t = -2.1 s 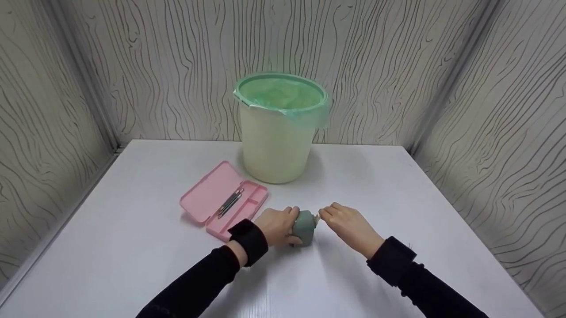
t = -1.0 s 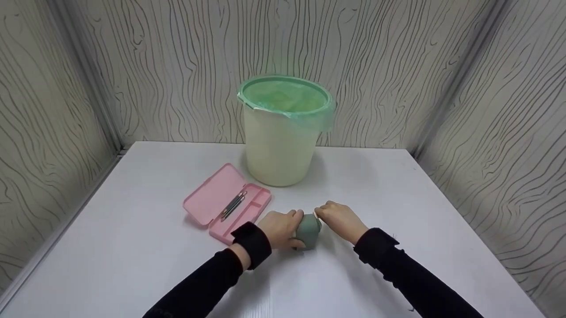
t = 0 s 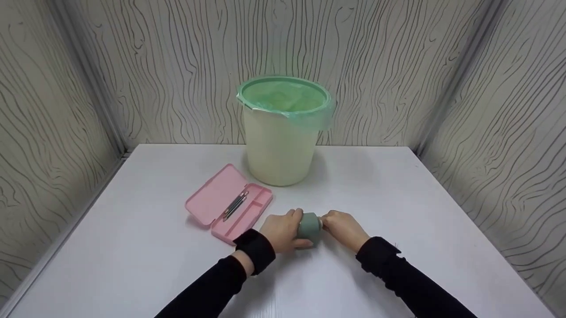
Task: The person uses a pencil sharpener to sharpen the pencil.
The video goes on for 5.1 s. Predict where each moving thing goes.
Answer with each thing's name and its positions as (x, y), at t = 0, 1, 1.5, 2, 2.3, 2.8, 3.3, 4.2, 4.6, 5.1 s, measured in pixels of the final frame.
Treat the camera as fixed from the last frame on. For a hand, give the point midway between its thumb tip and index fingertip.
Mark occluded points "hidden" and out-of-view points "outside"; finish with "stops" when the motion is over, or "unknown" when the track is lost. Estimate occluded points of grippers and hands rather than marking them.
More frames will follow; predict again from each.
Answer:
right hand: (327, 234) (334, 249) (335, 243) (333, 224) (328, 218) (327, 227) (332, 244) (338, 240) (336, 228) (332, 219)

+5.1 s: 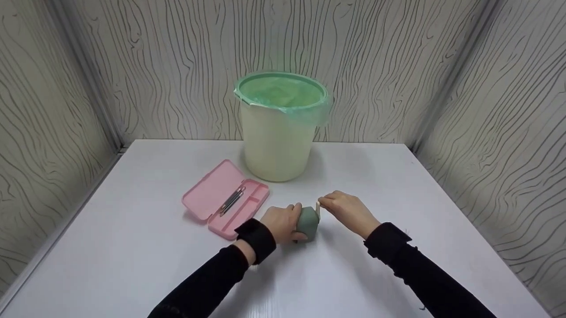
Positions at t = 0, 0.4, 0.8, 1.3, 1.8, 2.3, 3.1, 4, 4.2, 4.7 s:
right hand: (328, 214) (323, 215) (324, 225) (334, 242) (336, 237) (333, 220) (327, 228) (336, 240) (336, 233) (331, 214)

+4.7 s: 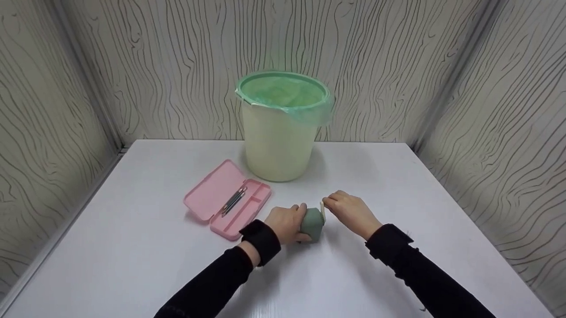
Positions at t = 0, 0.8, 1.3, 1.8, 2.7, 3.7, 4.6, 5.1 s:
green hand-crank pencil sharpener: (310, 223) (311, 224) (310, 224) (310, 224) (310, 224) (310, 224) (321, 218) (319, 219)
right hand: (333, 214) (331, 233) (336, 244) (340, 238) (330, 218) (332, 240) (332, 228) (332, 229)

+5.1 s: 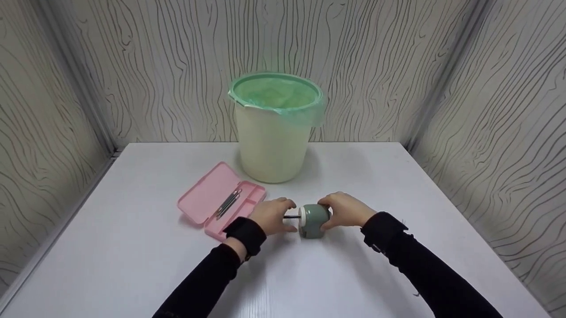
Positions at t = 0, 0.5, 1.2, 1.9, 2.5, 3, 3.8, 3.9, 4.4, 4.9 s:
left hand: (303, 226) (288, 226) (291, 226) (289, 225) (288, 225) (286, 224) stops

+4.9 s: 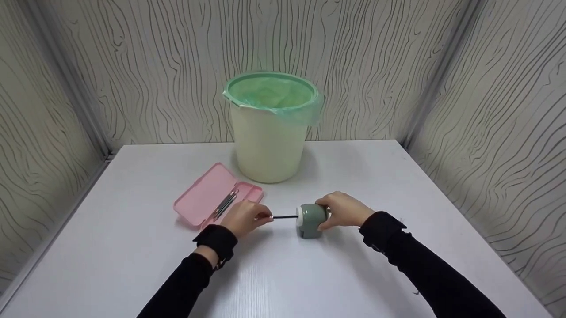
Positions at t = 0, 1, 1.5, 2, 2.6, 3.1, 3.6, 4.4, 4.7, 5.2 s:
black pencil: (280, 217) (264, 212) (274, 204) (284, 193) (294, 187) (292, 188) (284, 198) (277, 203) (270, 209) (252, 210)
left hand: (279, 226) (258, 226) (271, 223) (284, 216) (294, 212) (294, 214) (288, 209) (279, 213) (271, 219) (235, 231)
right hand: (325, 229) (326, 229) (324, 226) (311, 206) (297, 203) (293, 207) (292, 212) (290, 212) (286, 213) (270, 210)

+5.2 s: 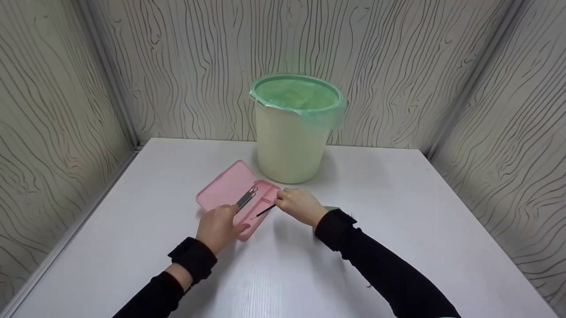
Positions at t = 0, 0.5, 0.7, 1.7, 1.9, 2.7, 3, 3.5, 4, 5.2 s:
black pencil: (269, 208) (254, 205) (252, 205) (244, 207) (243, 208) (243, 210) (243, 210) (246, 211) stops
left hand: (252, 228) (247, 236) (247, 236) (246, 240) (246, 239) (245, 240) (245, 240) (245, 240) (246, 239) (254, 233)
right hand: (287, 210) (274, 204) (271, 203) (263, 206) (261, 207) (258, 207) (257, 207) (264, 204) (280, 212) (329, 227)

